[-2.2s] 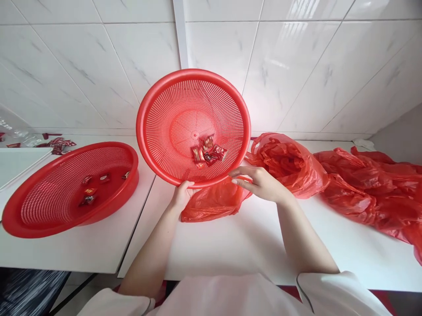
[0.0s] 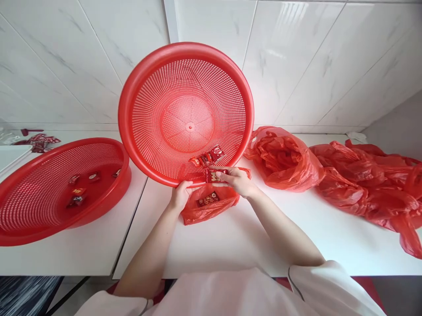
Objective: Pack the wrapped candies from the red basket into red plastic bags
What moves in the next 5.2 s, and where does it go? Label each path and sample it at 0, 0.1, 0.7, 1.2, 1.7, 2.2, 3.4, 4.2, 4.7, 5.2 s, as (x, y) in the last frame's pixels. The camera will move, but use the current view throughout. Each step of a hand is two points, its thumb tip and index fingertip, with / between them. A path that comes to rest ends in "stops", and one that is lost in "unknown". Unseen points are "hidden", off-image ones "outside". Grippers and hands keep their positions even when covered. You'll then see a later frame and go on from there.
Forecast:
red perforated basket: (187, 115) (181, 114) (178, 114) (202, 126) (190, 122) (178, 117) (194, 123) (202, 125) (184, 119) (184, 119)
dark red wrapped candy: (216, 176) (217, 176) (212, 187) (212, 187) (212, 187) hidden hidden hidden hidden hidden
red and white wrapped candy: (216, 154) (213, 151) (209, 150) (216, 174) (224, 167) (216, 181) (200, 194) stops
small red wrapped candy: hidden hidden hidden (204, 174) (205, 175) (201, 172) (216, 175) hidden hidden hidden
dark wrapped candy with white print: hidden hidden hidden hidden (201, 166) (197, 164) (200, 165) (214, 179) (215, 176) (216, 173)
orange-red wrapped candy: (195, 162) (193, 161) (189, 160) (194, 171) (193, 165) (188, 162) (192, 164) (200, 167) (193, 163) (194, 163)
left hand: (194, 181)/(201, 174) (191, 180)/(199, 172) (190, 179)/(192, 168) (194, 183)/(199, 175) (190, 181)/(196, 174) (186, 178)/(191, 173) (191, 181)/(196, 174) (193, 182)/(198, 176) (186, 179)/(192, 174) (186, 179)/(192, 176)
right hand: (217, 173)/(208, 166) (218, 174)/(209, 168) (225, 170)/(222, 166) (216, 188)/(211, 170) (226, 166)/(222, 166) (220, 172)/(216, 170) (215, 178)/(213, 175) (213, 182)/(205, 175) (219, 175)/(213, 166) (218, 173)/(219, 169)

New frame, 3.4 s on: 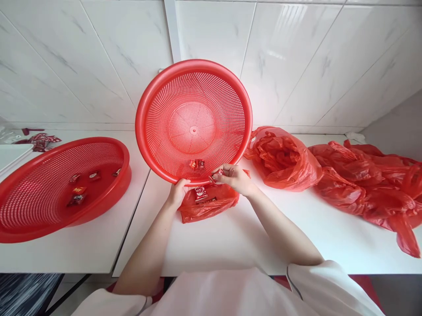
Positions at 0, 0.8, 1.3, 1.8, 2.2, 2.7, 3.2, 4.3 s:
red perforated basket: (194, 123) (202, 125) (183, 119) (184, 120) (187, 121) (210, 125) (187, 120) (188, 121)
dark wrapped candy with white print: (200, 164) (214, 178) (215, 175) (215, 173) (215, 190) (215, 190) (215, 190) hidden
orange-red wrapped candy: (192, 163) (200, 166) (193, 163) (194, 163) (196, 163) (206, 179) (214, 171) (214, 188)
left hand: (191, 180)/(196, 173) (193, 181)/(198, 175) (186, 178)/(192, 174) (186, 178)/(193, 175) (189, 179)/(194, 174) (196, 184)/(202, 180) (188, 179)/(192, 175) (189, 179)/(193, 176)
right hand: (215, 177)/(213, 175) (212, 182)/(205, 175) (218, 174)/(213, 165) (218, 172)/(219, 168) (223, 166)/(221, 167) (210, 193)/(203, 179) (217, 174)/(215, 171) (216, 174)/(214, 181)

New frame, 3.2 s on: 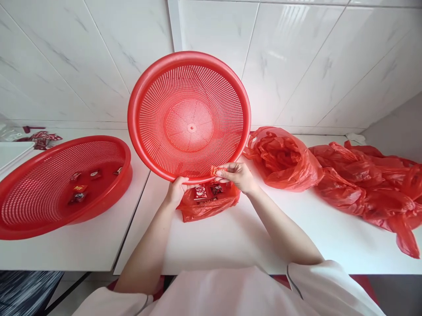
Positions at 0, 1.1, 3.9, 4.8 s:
red plastic bag: (208, 201) (208, 201) (208, 201) (221, 193)
red perforated basket: (189, 118) (191, 119) (52, 193) (52, 193)
orange-red wrapped candy: (215, 170) (215, 187) hidden hidden
left hand: (189, 178)/(193, 173) (190, 177)/(194, 175) (172, 178)/(174, 184) (158, 160)/(163, 160)
right hand: (218, 173)/(216, 170) (217, 173)/(215, 179) (178, 181)/(170, 174) (283, 145)/(292, 135)

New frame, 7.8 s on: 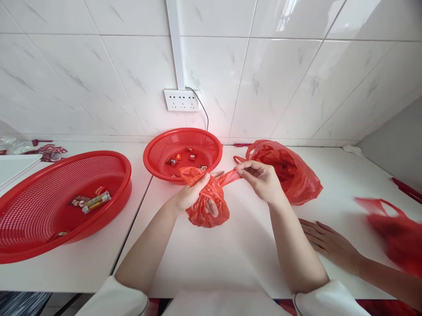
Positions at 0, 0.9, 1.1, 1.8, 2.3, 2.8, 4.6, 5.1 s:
red plastic bag: (208, 200) (210, 199) (209, 195) (209, 201) (216, 197) (212, 202) (365, 206) (351, 199)
left hand: (210, 173)/(227, 188) (216, 201)/(219, 190) (213, 188)/(211, 185) (216, 189)/(216, 184) (217, 190)/(222, 191) (212, 183)/(210, 196) unknown
right hand: (237, 172)/(235, 170) (220, 194)/(212, 173) (219, 195)/(211, 171) (221, 190)/(222, 182) (229, 177)/(228, 175) (235, 170)/(233, 178) (373, 195)/(405, 218) (247, 171)/(243, 172)

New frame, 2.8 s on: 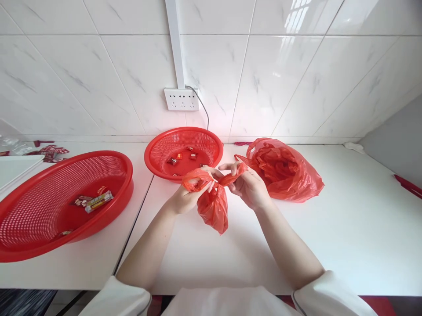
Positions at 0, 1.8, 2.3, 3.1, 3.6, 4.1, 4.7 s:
red plastic bag: (213, 200) (366, 203) (353, 196) stops
red plastic bag: hidden hidden hidden (247, 172) (207, 165) (216, 181) (217, 203)
red bag stuffed with bags: (284, 170) (284, 170) (284, 170) (291, 184) (272, 190) (273, 152) (273, 152)
right hand: (236, 168)/(234, 176) (374, 192)/(407, 215) (248, 169)/(244, 170) (256, 158)/(255, 156) (240, 193)/(242, 194) (238, 176)/(233, 166) (248, 177)/(236, 173)

